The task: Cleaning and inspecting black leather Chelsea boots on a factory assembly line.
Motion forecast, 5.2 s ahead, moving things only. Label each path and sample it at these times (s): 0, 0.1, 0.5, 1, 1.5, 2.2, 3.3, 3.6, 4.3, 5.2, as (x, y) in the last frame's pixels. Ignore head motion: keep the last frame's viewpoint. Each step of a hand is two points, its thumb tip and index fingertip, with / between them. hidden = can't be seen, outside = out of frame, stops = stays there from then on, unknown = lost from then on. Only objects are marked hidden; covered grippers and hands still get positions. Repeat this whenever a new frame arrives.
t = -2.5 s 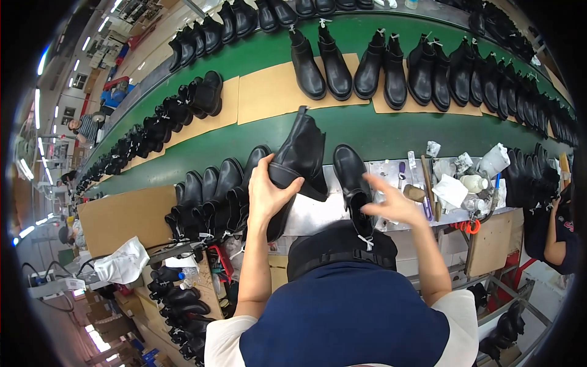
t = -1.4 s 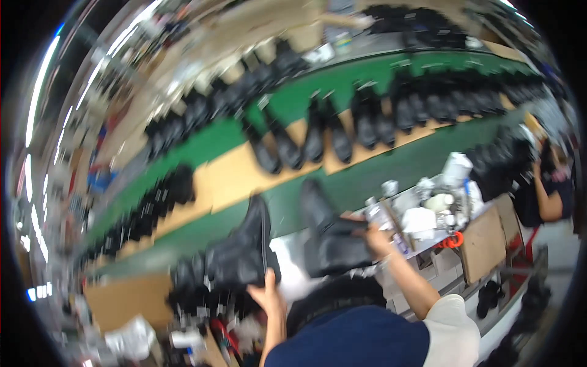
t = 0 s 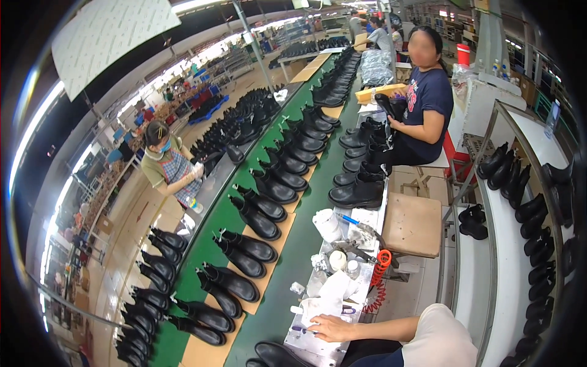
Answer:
black leather Chelsea boot: (257, 363) (261, 366) outside outside outside outside stops
black leather Chelsea boot: (280, 356) (285, 360) (288, 366) outside (182, 366) stops
black leather Chelsea boot: (197, 330) (197, 330) (197, 330) (197, 330) (197, 330) (203, 334) (197, 345) outside outside outside
black leather Chelsea boot: (205, 316) (205, 316) (205, 316) (205, 316) (205, 316) (211, 320) (218, 344) (283, 362) (299, 352) (279, 364)
left hand: outside outside outside outside outside (185, 311)/(178, 315) (199, 352)/(199, 342) outside outside outside/(280, 365)
right hand: (318, 338)/(309, 330) (318, 350)/(311, 344) (322, 364)/(327, 365) (310, 346)/(317, 345) (308, 337)/(326, 351) (304, 340)/(323, 355) (303, 337)/(321, 352) (314, 334)/(315, 338) (287, 355)/(302, 353) (262, 345)/(266, 347)

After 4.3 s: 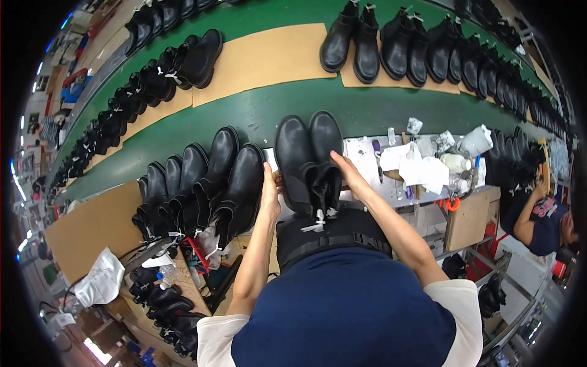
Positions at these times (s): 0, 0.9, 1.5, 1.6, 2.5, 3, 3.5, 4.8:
black leather Chelsea boot: (295, 163) (292, 140) (291, 139) (288, 155) (311, 151) (301, 108) (311, 115) (278, 169)
black leather Chelsea boot: (327, 156) (323, 153) (341, 138) (355, 146) (354, 141) (340, 107) (346, 115) (340, 166)
left hand: (264, 165)/(284, 170) (313, 164)/(325, 157) (271, 147)/(294, 144) (301, 178)/(295, 171) (295, 165)/(287, 137) (281, 128)/(289, 135) (292, 129)/(304, 130) (267, 132)/(293, 139)
right hand: (336, 153)/(334, 162) (378, 134)/(349, 130) (363, 136)/(346, 133) (380, 146)/(360, 143) (370, 132)/(363, 136) (368, 118)/(350, 123) (378, 125)/(362, 123) (341, 157)/(340, 128)

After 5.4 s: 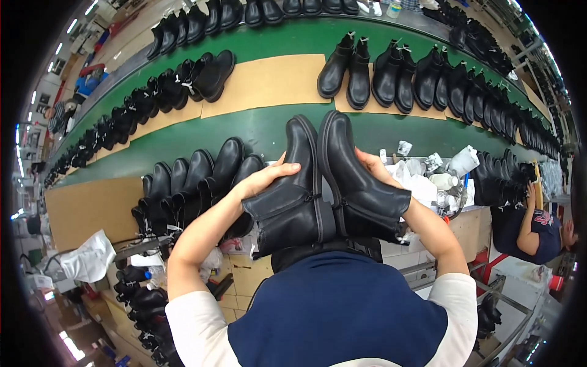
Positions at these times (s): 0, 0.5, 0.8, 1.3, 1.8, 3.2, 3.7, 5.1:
black leather Chelsea boot: (292, 193) (288, 199) (294, 201) (297, 187) (283, 177) (291, 184) hidden hidden
black leather Chelsea boot: (356, 183) (356, 191) (353, 192) (357, 181) (378, 173) (337, 175) (313, 190) (322, 177)
small white cleaning wad: hidden hidden hidden hidden hidden (421, 166) (421, 166) (426, 146)
left hand: (296, 163)/(306, 173) (294, 154)/(306, 165) (305, 157)/(297, 157) (275, 147)/(310, 154) (242, 148)/(295, 141) (295, 155)/(273, 139) (290, 138)/(309, 114) (313, 114)/(329, 118)
right hand: (355, 152)/(334, 150) (357, 145)/(334, 152) (342, 151)/(334, 158) (370, 142)/(351, 152) (393, 141)/(370, 146) (354, 189)/(347, 170) (395, 180)/(393, 162) (423, 155)/(427, 159)

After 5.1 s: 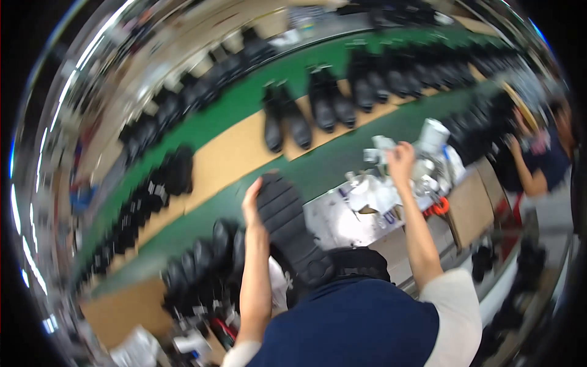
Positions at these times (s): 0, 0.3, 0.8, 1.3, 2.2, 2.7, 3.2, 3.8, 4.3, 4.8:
black leather Chelsea boot: hidden (266, 238) (266, 238) (266, 238) hidden hidden hidden hidden hidden (277, 233)
black leather Chelsea boot: (292, 229) (298, 227) (288, 216) (307, 233) (299, 222) (293, 210) (293, 210) (293, 210) (303, 221) (298, 217)
small white cleaning wad: (384, 145) (290, 214) (270, 246) (301, 186) hidden hidden hidden hidden hidden hidden
left hand: (257, 181)/(274, 176) (263, 177)/(284, 175) (260, 186)/(278, 181) (269, 182)/(289, 180) (290, 186)/(277, 186) (270, 189)/(269, 188) (270, 189)/(268, 190) (271, 191)/(269, 190) (271, 203)/(269, 202) (281, 260)/(271, 247)
right hand: (387, 155)/(392, 156) (310, 226)/(302, 203) (279, 251)/(281, 248) (295, 182)/(303, 180) (266, 133)/(272, 122) (252, 224)/(256, 221) (251, 228)/(254, 224) (259, 230)/(263, 224) (299, 229)/(297, 213) (309, 238)/(311, 219)

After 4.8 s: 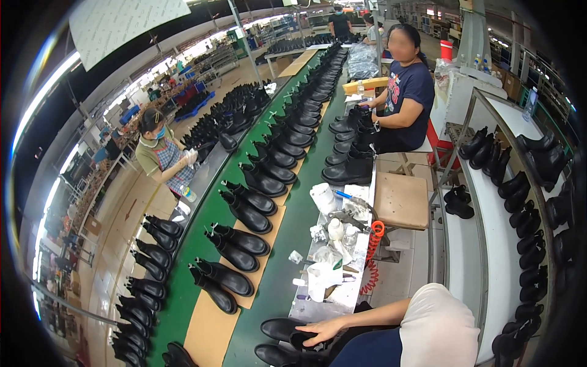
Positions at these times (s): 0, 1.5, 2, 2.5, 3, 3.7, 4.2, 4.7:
black leather Chelsea boot: (280, 356) (188, 348) stops
black leather Chelsea boot: (293, 332) (192, 335) stops
black leather Chelsea boot: (215, 290) (215, 290) (222, 322) (287, 353) (283, 331) (266, 352) (279, 353) (279, 356)
black leather Chelsea boot: (227, 277) (227, 277) (243, 335) (303, 328) (280, 305) (276, 335) (295, 311) (295, 315)
left hand: outside (197, 356)/(187, 355) outside (278, 351)/(283, 359) (251, 357)/(264, 345) (268, 354)/(269, 341) (270, 358)/(276, 342) (276, 358)/(280, 344)
right hand: (305, 342)/(296, 329) (213, 289)/(201, 271) (247, 322)/(242, 323) (293, 311)/(305, 308) (299, 302)/(301, 320) (276, 319)/(274, 312) (281, 302)/(281, 316) (282, 300)/(280, 320)

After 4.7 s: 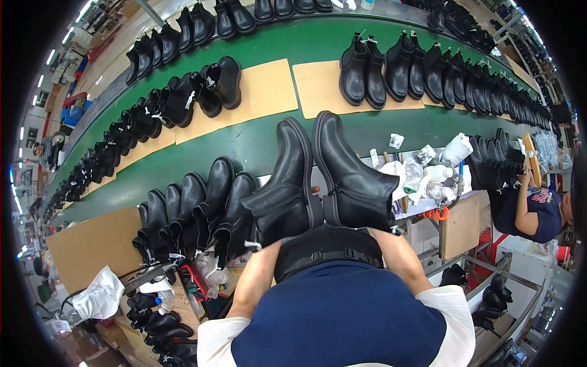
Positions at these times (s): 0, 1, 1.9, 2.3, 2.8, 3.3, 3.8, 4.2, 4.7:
black leather Chelsea boot: (284, 186) (292, 133) (278, 167) (298, 175) (309, 153) (304, 145) (313, 151) (322, 151) (331, 167)
black leather Chelsea boot: (349, 179) (320, 128) (350, 192) stops
white cloth: (393, 178) (393, 178) (393, 178) (378, 179) (387, 170) (416, 211) (403, 218) (416, 202) (406, 205)
left hand: (283, 186)/(300, 179) (273, 154)/(292, 156) (252, 181)/(273, 178) (299, 198)/(277, 168) (305, 169)/(288, 140) (297, 163)/(278, 141) (311, 164)/(293, 139) (317, 168)/(296, 145) (329, 186)/(305, 158)
right hand: (358, 156)/(334, 165) (346, 141)/(337, 146) (379, 183)/(380, 174) (389, 169)/(390, 165) (393, 180)/(393, 161) (429, 201)/(432, 193) (401, 220)/(419, 205) (426, 194)/(432, 186) (403, 182)/(405, 156)

